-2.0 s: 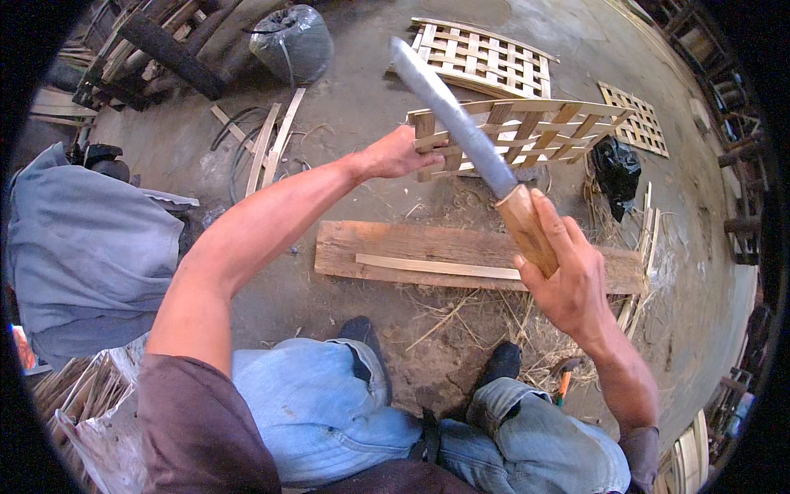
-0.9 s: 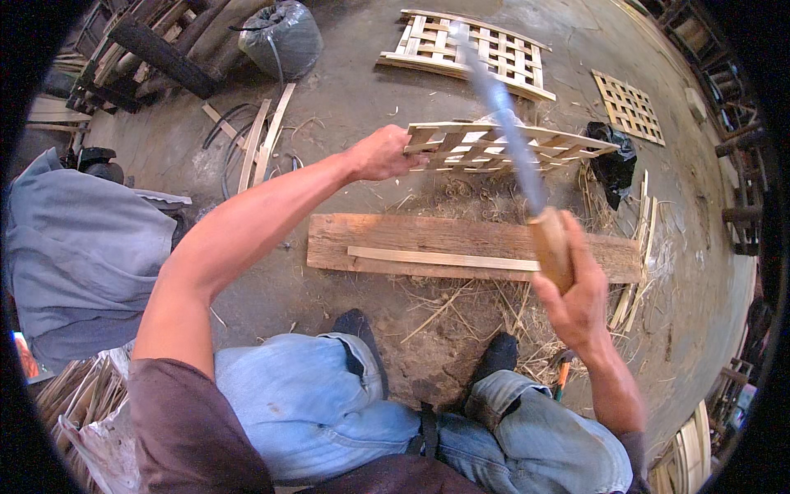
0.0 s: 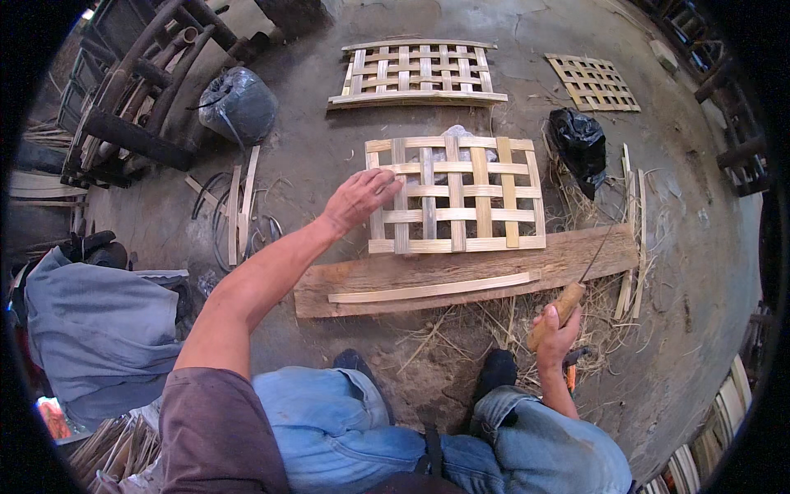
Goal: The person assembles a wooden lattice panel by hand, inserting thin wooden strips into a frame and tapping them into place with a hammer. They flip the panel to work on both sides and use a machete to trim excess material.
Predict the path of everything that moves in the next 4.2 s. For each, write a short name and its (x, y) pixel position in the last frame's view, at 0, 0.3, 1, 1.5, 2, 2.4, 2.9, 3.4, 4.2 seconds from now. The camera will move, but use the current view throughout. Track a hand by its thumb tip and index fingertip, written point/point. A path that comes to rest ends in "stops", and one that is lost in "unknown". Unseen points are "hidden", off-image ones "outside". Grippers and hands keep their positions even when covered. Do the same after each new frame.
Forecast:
woven bamboo lattice panel: (456, 194) (456, 194) (456, 195) (455, 194) (453, 196) (454, 198) (454, 197) (464, 121) (449, 125)
machete with wooden handle: (586, 272) (582, 263) (605, 270) (601, 294) (602, 275) (602, 275) (602, 275) (602, 275) (612, 303)
left hand: (376, 196)/(401, 182) (359, 192)/(379, 172) (373, 167)/(359, 142) (371, 165)/(365, 136) (369, 165)/(364, 140) (371, 167)/(367, 142) (369, 165)/(362, 142) (354, 117)/(351, 111) (345, 154)/(338, 149)
right hand: (550, 307)/(561, 298) (546, 302)/(560, 289) (589, 327)/(610, 313) (595, 326)/(612, 313) (533, 191)/(534, 181) (533, 191)/(531, 182) (533, 188)/(530, 181) (566, 125)/(569, 116) (594, 338)/(611, 329)

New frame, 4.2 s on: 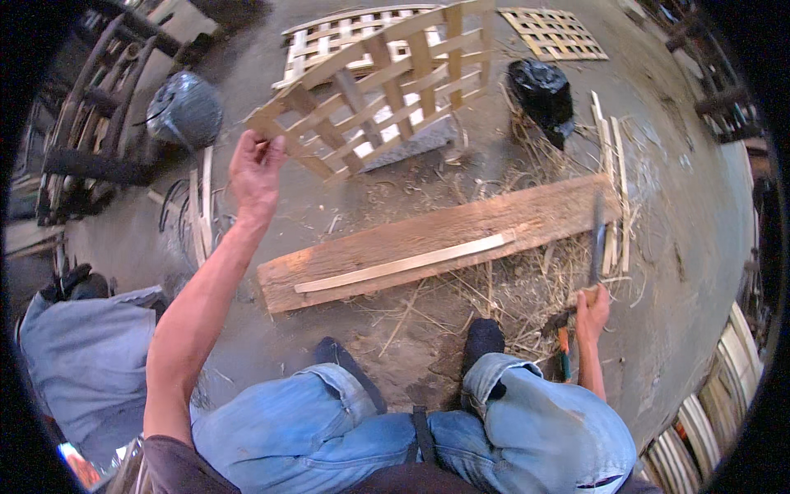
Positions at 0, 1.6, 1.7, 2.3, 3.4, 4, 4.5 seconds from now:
woven bamboo lattice panel: (385, 89) (371, 97) (367, 95) (367, 97) (408, 146) (409, 94) (391, 88)
machete with wooden handle: (596, 257) (550, 177) (576, 195) (588, 307) (583, 313) (583, 313) (590, 308)
left hand: (281, 140)/(274, 137) (293, 125)/(283, 116) (291, 120)/(282, 111) (283, 111)/(280, 105) (296, 152)/(308, 155) (306, 137)/(300, 129) (301, 131)/(290, 136)
right hand: (582, 295)/(599, 283) (539, 229)/(565, 191) (562, 245)/(589, 214) (594, 308)/(608, 295) (532, 146)/(531, 122) (518, 64)/(519, 55) (591, 333)/(603, 324)

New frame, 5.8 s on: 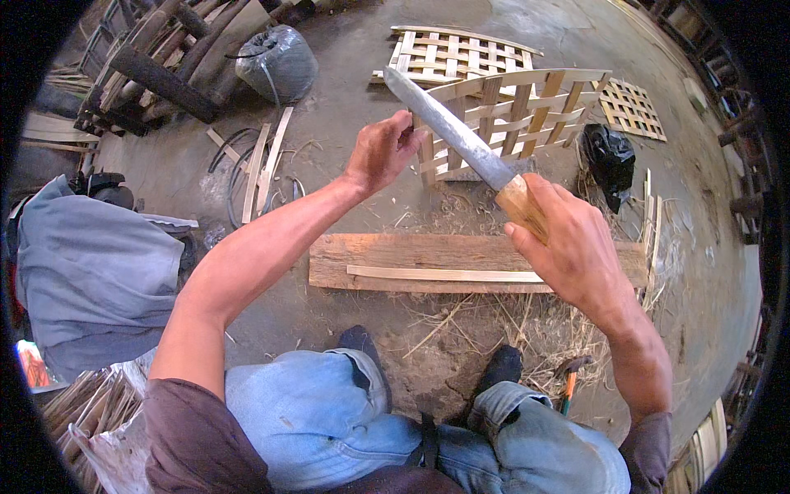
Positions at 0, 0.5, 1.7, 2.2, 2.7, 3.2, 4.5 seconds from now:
woven bamboo lattice panel: (512, 120) (511, 124) (533, 185) (500, 200) (480, 212) stops
machete with wooden handle: (481, 158) (481, 142) (587, 385) stops
thin bamboo strip: (451, 274) (451, 274) (451, 274) (451, 274) (451, 274) (463, 274) (466, 269)
left hand: (422, 135)/(405, 132) (426, 137)/(414, 129) (427, 193)/(437, 180) (394, 213)/(409, 198) (361, 234)/(369, 201) (364, 270)/(366, 256) (373, 261)/(378, 248)
right hand: (519, 226)/(533, 181) (522, 216)/(540, 183) (618, 344)/(624, 342) (596, 230)/(590, 214) (562, 247)/(560, 230) (568, 244)/(567, 227) (567, 238)/(565, 227)

